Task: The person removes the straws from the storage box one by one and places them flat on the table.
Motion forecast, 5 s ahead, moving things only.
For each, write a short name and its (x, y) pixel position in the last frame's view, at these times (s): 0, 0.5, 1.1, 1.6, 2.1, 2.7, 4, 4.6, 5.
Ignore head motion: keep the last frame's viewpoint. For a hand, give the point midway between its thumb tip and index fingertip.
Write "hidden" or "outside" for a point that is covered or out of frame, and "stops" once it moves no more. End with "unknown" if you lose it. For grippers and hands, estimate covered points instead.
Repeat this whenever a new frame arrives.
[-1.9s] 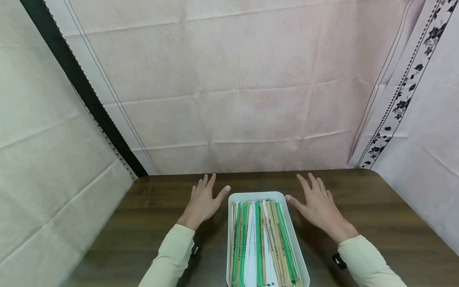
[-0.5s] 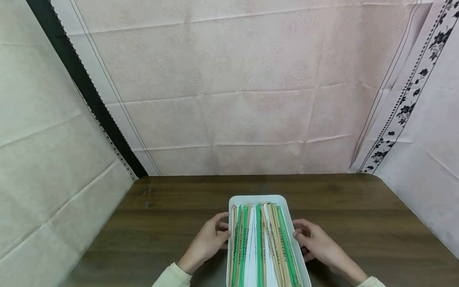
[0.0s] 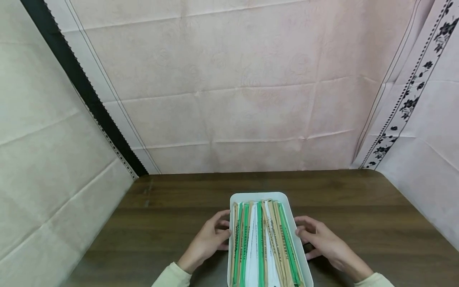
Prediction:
white plastic storage tray: (268, 241) (278, 242) (300, 243) (309, 245) (313, 244) (317, 245) (322, 247) stops
left hand: (230, 220) (240, 222) (261, 227) (269, 230) (273, 230) (277, 230) (281, 232) (281, 232) (284, 224)
right hand: (292, 226) (303, 225) (327, 226) (336, 227) (340, 226) (342, 225) (341, 209) unknown

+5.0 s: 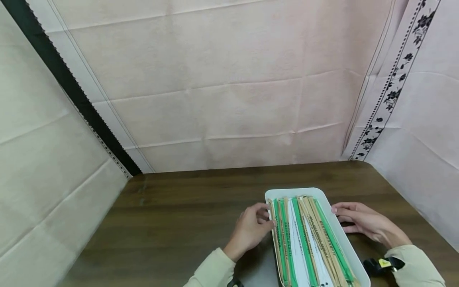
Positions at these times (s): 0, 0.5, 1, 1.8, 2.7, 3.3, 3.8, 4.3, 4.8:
green wrapped straw: hidden hidden hidden (301, 234) (247, 239) (235, 235) stops
left hand: (275, 216) (300, 228) (307, 225) (298, 225) (241, 228) (262, 212) (296, 219) (301, 229) (284, 202)

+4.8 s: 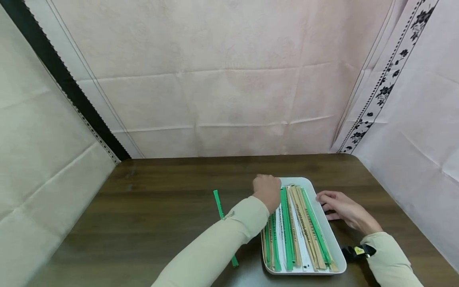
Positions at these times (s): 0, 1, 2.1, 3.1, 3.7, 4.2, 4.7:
green wrapped straw: hidden hidden (241, 222) (239, 233) stops
left hand: (272, 192) (271, 198) (239, 199) (270, 189) (273, 196) (268, 189) (237, 174)
right hand: (312, 199) (315, 197) (315, 197) (310, 198) (311, 197) (306, 192) (304, 188)

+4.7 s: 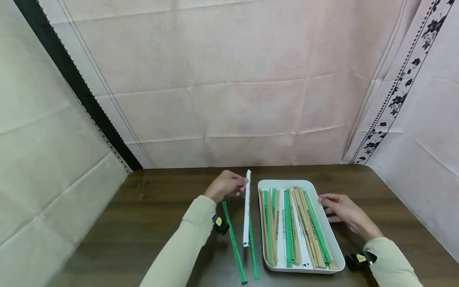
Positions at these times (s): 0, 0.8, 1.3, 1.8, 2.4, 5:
green wrapped straw: (234, 241) (234, 241) (226, 234) (220, 218) stops
green wrapped straw: (252, 243) (252, 243) (252, 243) (252, 243) (246, 220) (241, 200)
white wrapped straw: (247, 208) (235, 222) stops
left hand: (247, 184) (223, 200) (220, 205) (225, 193) (239, 199) (307, 202)

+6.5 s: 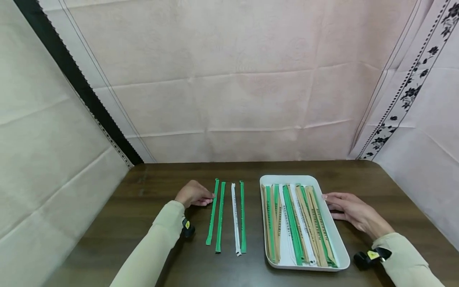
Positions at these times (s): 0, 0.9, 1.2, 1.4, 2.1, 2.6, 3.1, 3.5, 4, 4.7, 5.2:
white wrapped straw: hidden hidden hidden hidden (267, 202) (209, 207) (206, 212) stops
left hand: (211, 197) (282, 193) (282, 190) (281, 187) (261, 175) (212, 179) (207, 183) (228, 175) (279, 184) (286, 200) (285, 198)

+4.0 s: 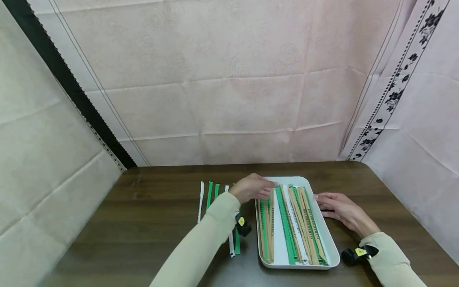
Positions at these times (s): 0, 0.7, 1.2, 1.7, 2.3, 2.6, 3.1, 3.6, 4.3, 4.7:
green wrapped straw: (217, 192) (217, 192) (217, 192) (217, 192) (217, 192) (217, 192) (217, 192) (214, 223) (226, 237) (226, 237)
green wrapped straw: (209, 200) (209, 200) (209, 200) (209, 200) (209, 200) (209, 200) (209, 200) (210, 218) (222, 242) (222, 242)
white wrapped straw: (200, 213) (200, 213) (200, 213) (200, 213) (200, 213) (200, 213) (200, 213) (206, 216) stops
green wrapped straw: hidden hidden (291, 226) (248, 214) (190, 212) (190, 215) (193, 216) (201, 218) (213, 214) (213, 214)
left hand: (272, 185) (280, 200) (279, 199) (245, 183) (193, 188) (192, 192) (193, 192) (201, 194) (259, 180) (280, 196)

